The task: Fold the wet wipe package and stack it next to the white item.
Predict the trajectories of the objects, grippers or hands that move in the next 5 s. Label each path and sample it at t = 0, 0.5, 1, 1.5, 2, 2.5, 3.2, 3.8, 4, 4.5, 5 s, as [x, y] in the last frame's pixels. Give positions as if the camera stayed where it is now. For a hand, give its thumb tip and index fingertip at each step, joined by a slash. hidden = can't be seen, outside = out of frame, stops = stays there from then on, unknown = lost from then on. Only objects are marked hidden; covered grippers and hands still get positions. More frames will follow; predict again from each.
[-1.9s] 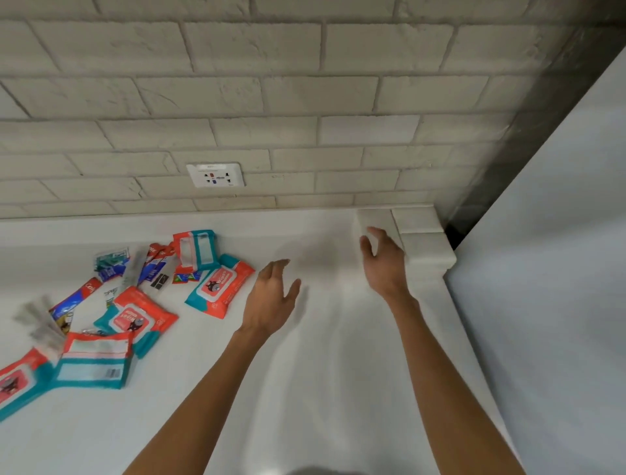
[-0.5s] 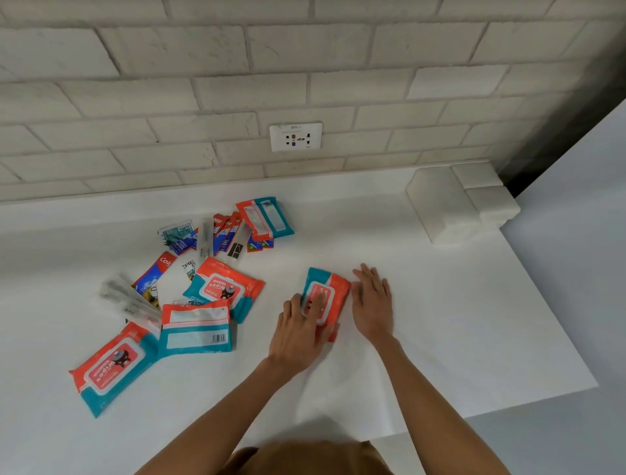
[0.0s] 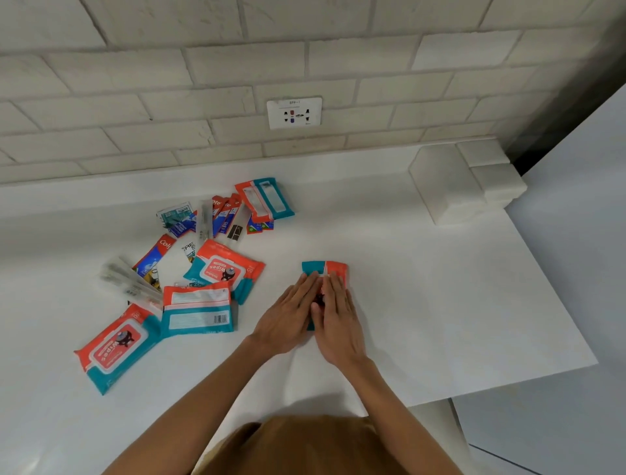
orange and teal wet wipe pack: [324, 291] [323, 283] [337, 281] [375, 259] [398, 230] [398, 207] [395, 193] stops
left hand: [318, 318]/[319, 280] [322, 307]/[316, 272] [335, 306]/[324, 271] [368, 288]/[368, 262] [396, 260]/[391, 236] [405, 240]/[397, 216] [401, 226]/[391, 205] [402, 222]/[392, 202] [401, 222]/[389, 203] [328, 244]/[321, 233] [273, 230]/[266, 204]
right hand: [316, 303]/[330, 276] [329, 293]/[332, 264] [337, 312]/[344, 285] [377, 294]/[384, 265] [406, 267]/[413, 240] [402, 247]/[413, 219] [395, 231]/[412, 203] [397, 228]/[411, 201] [398, 227]/[412, 200] [380, 255]/[383, 232] [352, 271]/[367, 246]

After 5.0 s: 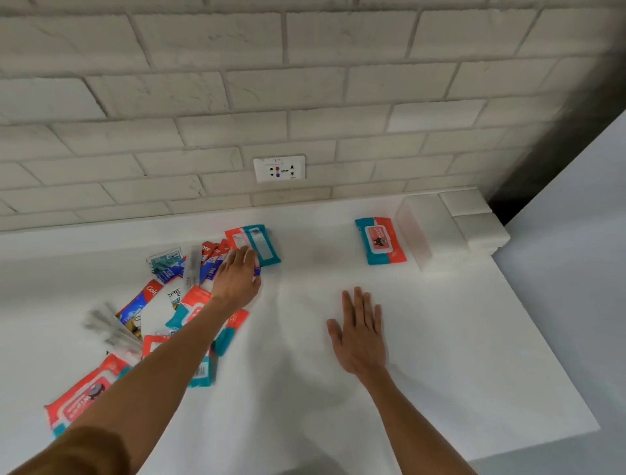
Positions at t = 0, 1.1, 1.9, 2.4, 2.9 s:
orange and teal wet wipe pack: [253, 246] [267, 257] [299, 314] [348, 301] [392, 272]
left hand: [258, 277]/[252, 252] [252, 230]/[242, 236] [270, 307]/[269, 299] [350, 310]/[340, 303] [386, 277]/[386, 280]
right hand: [335, 321]/[352, 294] [334, 317]/[349, 293] [314, 314]/[314, 304] [362, 276]/[367, 278] [405, 272]/[405, 277]

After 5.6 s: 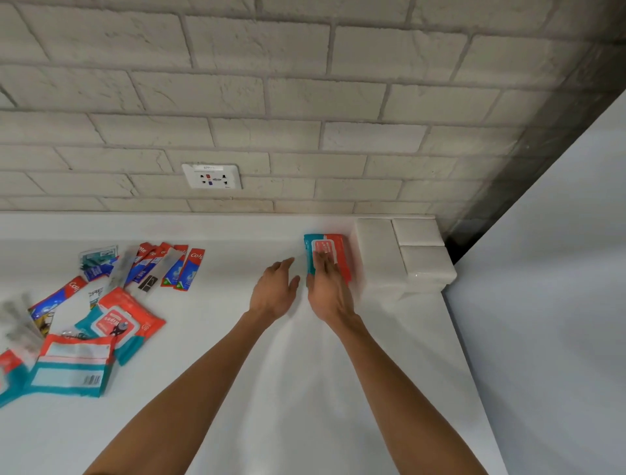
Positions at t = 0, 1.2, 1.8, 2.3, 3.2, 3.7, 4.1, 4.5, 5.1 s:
orange and teal wet wipe pack: [119, 323] [121, 323] [134, 329] [198, 317] [315, 270] [326, 250] [325, 244] stops
left hand: [298, 274]/[291, 256] [97, 326]/[90, 311] [106, 312]/[110, 310] [178, 346]/[184, 324] [306, 280]/[301, 283] [318, 262]/[313, 266] [318, 254]/[314, 259] [312, 255]/[312, 254] [318, 264]/[317, 244]
right hand: [311, 274]/[320, 249] [115, 330]/[147, 313] [128, 341]/[147, 340] [194, 341]/[203, 340] [326, 272]/[337, 258] [328, 263]/[343, 238] [335, 244]/[339, 230] [333, 237]/[331, 228] [320, 269]/[334, 238]

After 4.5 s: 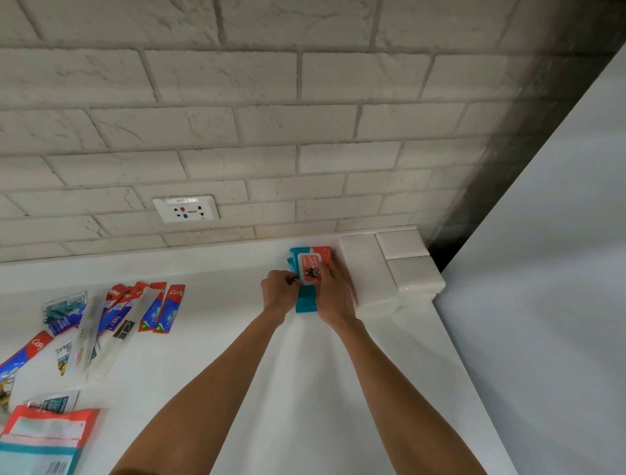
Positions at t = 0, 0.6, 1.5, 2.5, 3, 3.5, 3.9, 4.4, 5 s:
orange and teal wet wipe pack: [43, 443] [43, 443] [43, 443] [43, 443] [36, 450] [56, 447] [79, 444] [120, 474] [258, 410]
left hand: [299, 280]/[299, 279] [305, 289]/[303, 267] [286, 293]/[282, 274] [35, 423]/[53, 398] outside [15, 434]/[35, 453] [68, 443]/[89, 438] [100, 446]/[122, 454] [244, 423]/[250, 400]
right hand: [319, 260]/[316, 250] [308, 293]/[320, 259] [305, 289]/[315, 259] [93, 431]/[113, 402] [62, 438]/[77, 439] [51, 433]/[58, 431] outside [127, 427]/[149, 420] [283, 368]/[284, 384]

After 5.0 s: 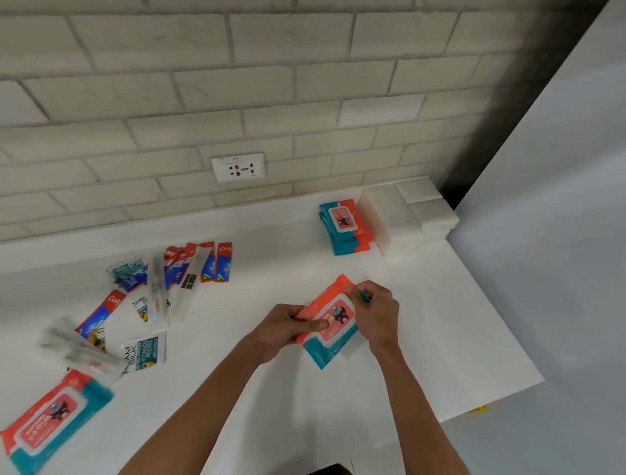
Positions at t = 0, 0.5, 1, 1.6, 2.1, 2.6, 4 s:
orange and teal wet wipe pack: [333, 320] [366, 259] [358, 235] [347, 211] [347, 208] [345, 212] [345, 213]
left hand: [332, 323]/[325, 314] [370, 262]/[362, 262] [359, 230]/[352, 233] [350, 219]/[340, 225] [348, 217]/[333, 219] [347, 223]/[339, 216] [144, 352]/[141, 336]
right hand: [350, 285]/[352, 297] [398, 250]/[397, 261] [373, 229]/[383, 226] [358, 209]/[363, 207] [369, 190]/[355, 194] [350, 212]/[350, 199] [174, 340]/[184, 323]

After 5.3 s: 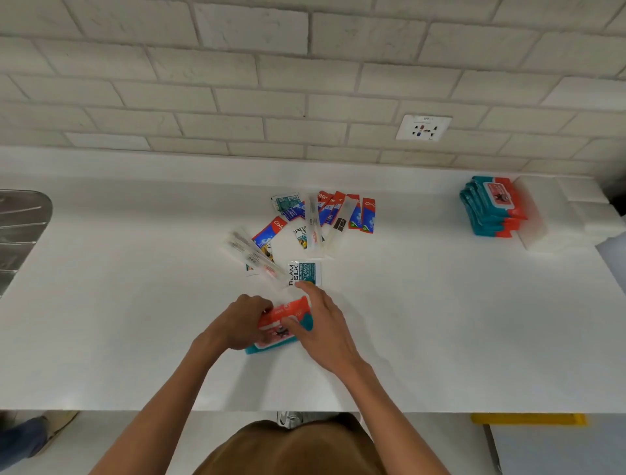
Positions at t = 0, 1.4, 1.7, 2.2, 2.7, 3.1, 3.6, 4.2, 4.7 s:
orange and teal wet wipe pack: [281, 325] [518, 288] [543, 267] [546, 231] [542, 196] [523, 184] [521, 184] [520, 186] [528, 188]
left hand: [273, 332]/[271, 316] [503, 236]/[496, 253] [501, 235]/[496, 250] [505, 205]/[510, 209] [519, 198]/[513, 200] [498, 188]/[503, 187] [498, 186]/[498, 187] [487, 187]/[491, 192] [469, 193]/[469, 187]
right hand: [284, 317]/[297, 283] [515, 286]/[511, 288] [542, 266]/[536, 268] [551, 222]/[545, 227] [543, 192]/[553, 196] [523, 183]/[524, 186] [524, 183]/[526, 182] [505, 193]/[516, 178] [505, 186]/[507, 180]

